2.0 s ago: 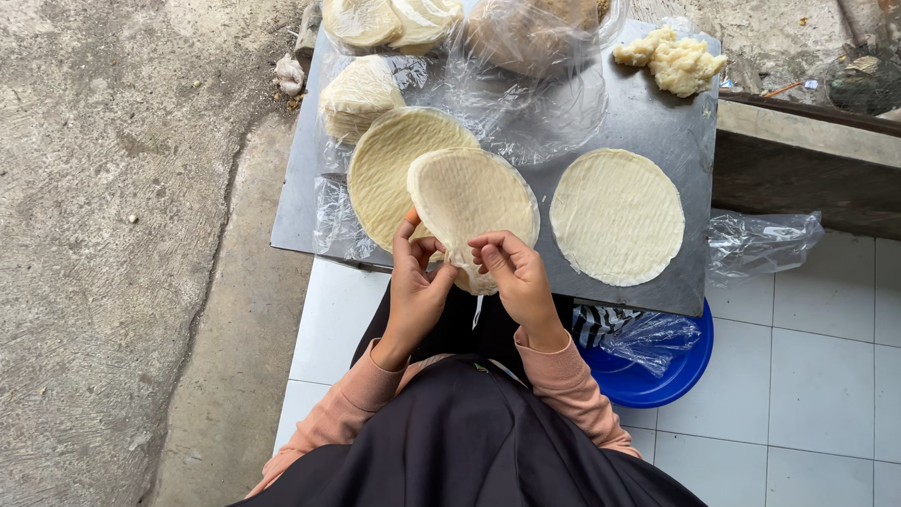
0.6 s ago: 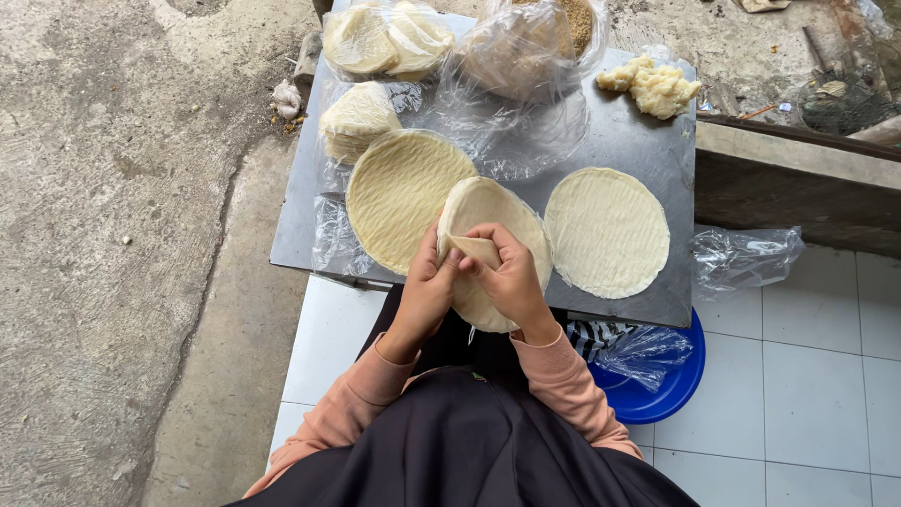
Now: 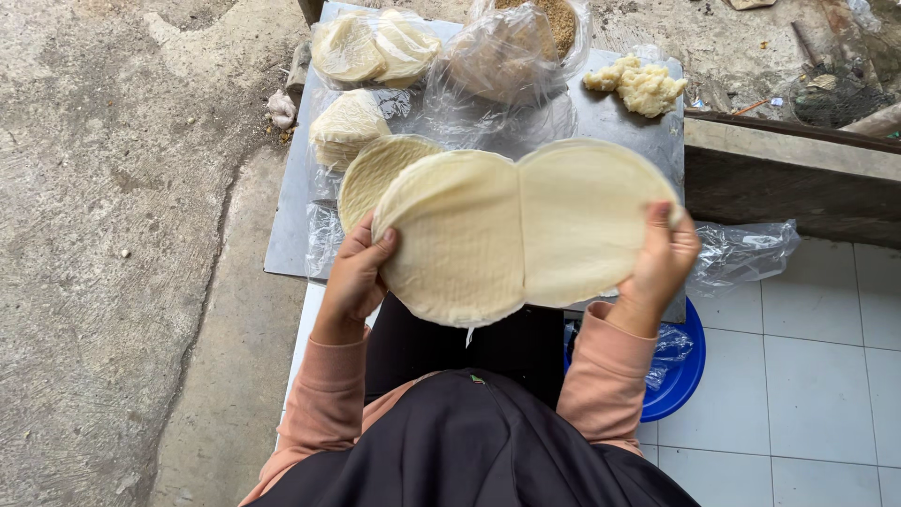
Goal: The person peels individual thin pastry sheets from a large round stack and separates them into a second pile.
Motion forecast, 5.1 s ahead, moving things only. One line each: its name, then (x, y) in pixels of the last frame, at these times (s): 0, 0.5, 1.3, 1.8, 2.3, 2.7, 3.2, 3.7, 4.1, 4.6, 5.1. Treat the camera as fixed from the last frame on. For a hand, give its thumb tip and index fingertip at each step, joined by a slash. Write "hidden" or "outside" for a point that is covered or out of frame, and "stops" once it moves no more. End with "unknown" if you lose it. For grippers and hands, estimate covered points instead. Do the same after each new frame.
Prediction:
small stack of round pastry sheets: (450, 237) (434, 208) stops
thin round pastry sheet: (597, 221) (717, 265) (514, 249) (530, 285) (514, 292) (514, 280) (490, 280) (488, 261) (481, 272) (508, 283) (555, 277)
left hand: (393, 230)/(400, 201) (391, 192)/(373, 154) (509, 270)/(496, 224) (511, 276)/(514, 244) (469, 260)/(498, 256) (445, 251)/(502, 275) (468, 271)/(469, 233) (480, 280)/(484, 252) (474, 270)/(473, 244) (525, 305)/(516, 266) (520, 296)/(517, 255)
right hand: (667, 200)/(653, 199) (794, 259)/(780, 237) (599, 242)/(636, 227) (527, 295)/(541, 272) (549, 306)/(556, 308) (542, 276)/(540, 279) (530, 302)/(523, 297) (504, 311)/(515, 284) (505, 322)/(505, 308) (522, 300)/(531, 293) (599, 287)/(590, 284)

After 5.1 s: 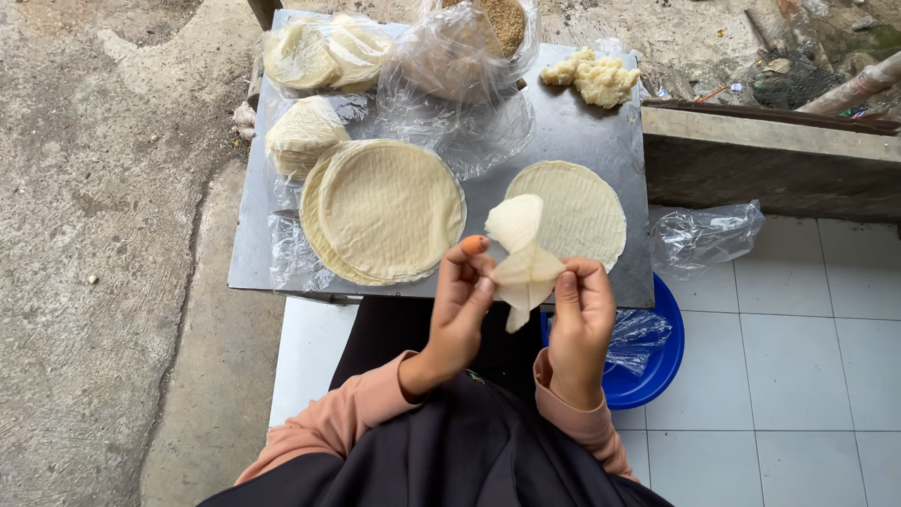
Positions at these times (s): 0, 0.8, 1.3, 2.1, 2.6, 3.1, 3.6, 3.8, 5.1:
thin round pastry sheet: (522, 263) (505, 281) (514, 283) (511, 294) (538, 291) (603, 251) (605, 308) (603, 272) (569, 212)
thin round pastry sheet: hidden hidden hidden hidden (473, 298) (398, 216) (375, 225) stops
left hand: (490, 285)/(484, 245) (495, 297)/(490, 250) (508, 282)/(484, 227) (504, 274)/(490, 235) (468, 248)/(449, 208) (349, 159)/(322, 129) (575, 302)/(602, 217) (591, 222)/(609, 181) (518, 240)/(540, 230)
right hand: (566, 269)/(557, 268) (517, 277)/(514, 276) (543, 275)/(528, 264) (517, 272)/(514, 269) (587, 251)/(569, 240) (697, 234)/(690, 234) (667, 274)/(659, 262) (680, 221)/(678, 216) (597, 277)/(586, 263)

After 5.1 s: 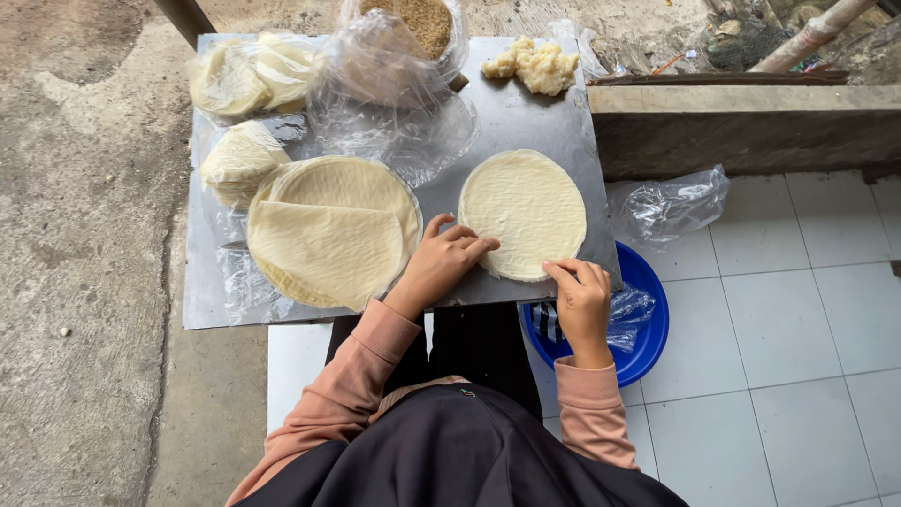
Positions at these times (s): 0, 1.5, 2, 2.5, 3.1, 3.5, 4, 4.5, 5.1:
small stack of round pastry sheets: (342, 223) (342, 223) (342, 223) (342, 223) (342, 223) (337, 228) (339, 229) (342, 223) (358, 231)
thin round pastry sheet: (522, 214) (517, 236) hidden hidden hidden hidden hidden hidden hidden
thin round pastry sheet: (328, 251) (562, 213) (528, 223) (522, 215) (525, 217) (510, 213) stops
left hand: (476, 248)/(497, 235) (507, 200)/(521, 162) (504, 164)/(508, 137) (491, 162)/(495, 140) (495, 165)/(496, 137) (302, 210)/(264, 179) (291, 225)/(275, 201) (344, 231)/(301, 201) (338, 249)/(338, 212)
right hand: (560, 275)/(547, 263) (588, 217)/(592, 208) (582, 186)/(580, 186) (561, 175)/(567, 176) (563, 179)/(571, 177) (465, 221)/(476, 206) (356, 261)/(361, 244) (358, 217)/(375, 204) (416, 207)/(391, 203)

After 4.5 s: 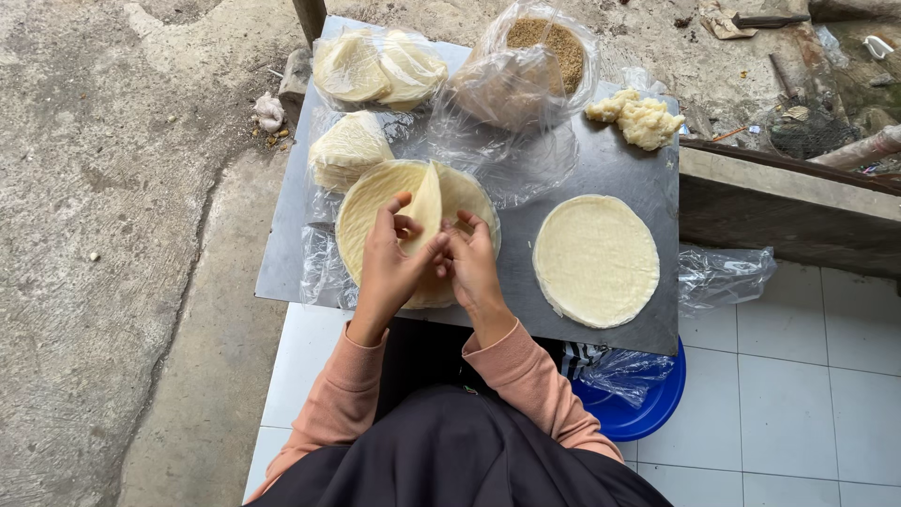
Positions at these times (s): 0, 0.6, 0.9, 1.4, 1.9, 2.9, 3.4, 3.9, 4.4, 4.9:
small stack of round pastry sheets: (427, 225) (458, 242) (441, 229) (399, 209) (405, 206) (405, 206) (405, 206) (405, 206) (405, 206) (413, 205)
thin round pastry sheet: hidden (494, 258) (542, 270) (653, 280) (637, 306) (602, 261) (597, 258) (597, 259) (605, 260) (605, 260)
left hand: (442, 239)/(407, 199) (448, 259)/(450, 222) (406, 236)/(400, 199) (378, 215)/(319, 178) (620, 288)/(641, 248) (601, 208)/(607, 186) (583, 204)/(591, 184) (585, 203)/(592, 183) (443, 173)/(422, 145) (360, 194)/(332, 166)
right hand: (448, 225)/(459, 213) (521, 232)/(486, 219) (604, 238)/(544, 218) (746, 280)/(681, 240) (712, 284)/(728, 262) (652, 228)/(654, 225) (648, 226)/(651, 225) (648, 226)/(652, 226) (591, 248)/(606, 233) (474, 261)/(479, 243)

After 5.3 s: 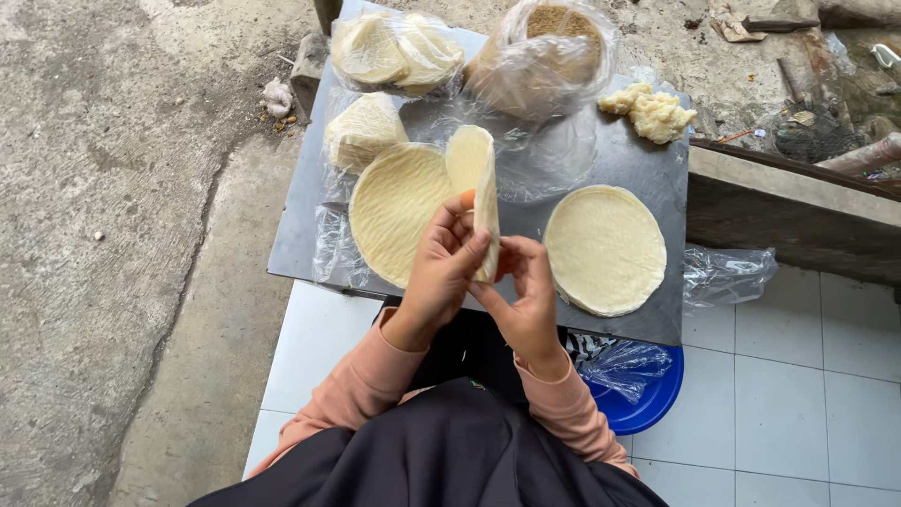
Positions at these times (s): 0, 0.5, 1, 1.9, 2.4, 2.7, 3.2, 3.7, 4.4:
small stack of round pastry sheets: (476, 201) (524, 237) (509, 240) (484, 232) (485, 244) (516, 260) (503, 315) (457, 227) (429, 214)
thin round pastry sheet: hidden hidden hidden hidden hidden hidden (518, 308) (599, 261) (681, 317)
left hand: (481, 235)/(477, 196) (552, 437)/(553, 375) (563, 455)/(566, 397) (500, 287)/(487, 241) (519, 291)/(505, 251) (513, 306)/(506, 250) (504, 282)/(477, 228) (398, 190)/(371, 155) (592, 278)/(583, 216)
right hand: (469, 285)/(499, 241) (541, 287)/(552, 265) (538, 287)/(546, 266) (496, 295)/(520, 269) (540, 278)/(537, 278) (572, 261)/(555, 262) (524, 266)/(519, 273) (668, 256)/(656, 265) (748, 294)/(738, 291)

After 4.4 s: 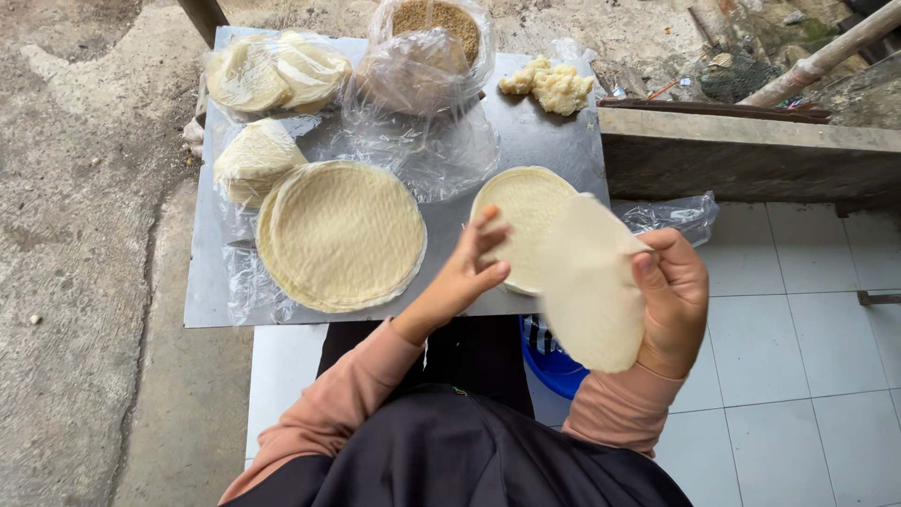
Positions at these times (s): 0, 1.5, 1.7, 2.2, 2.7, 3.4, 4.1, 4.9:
small stack of round pastry sheets: (348, 234) (348, 234) (348, 234) (348, 234) (340, 237) (350, 232) (382, 222) (395, 251)
thin round pastry sheet: (594, 284) (528, 230) (530, 225) (518, 230) stops
left hand: (509, 263)/(494, 203) (499, 195)/(498, 162) (498, 200)/(493, 159) (292, 228)/(246, 199) (292, 245)/(245, 210) (358, 267)/(334, 218) (366, 250)/(326, 211) (392, 278)/(312, 235)
right hand: (642, 251)/(636, 249) (567, 207)/(582, 204) (576, 212)/(593, 201) (515, 225)/(531, 203) (359, 297)/(358, 277) (393, 259)/(393, 238) (385, 246)/(374, 236) (418, 285)/(416, 260)

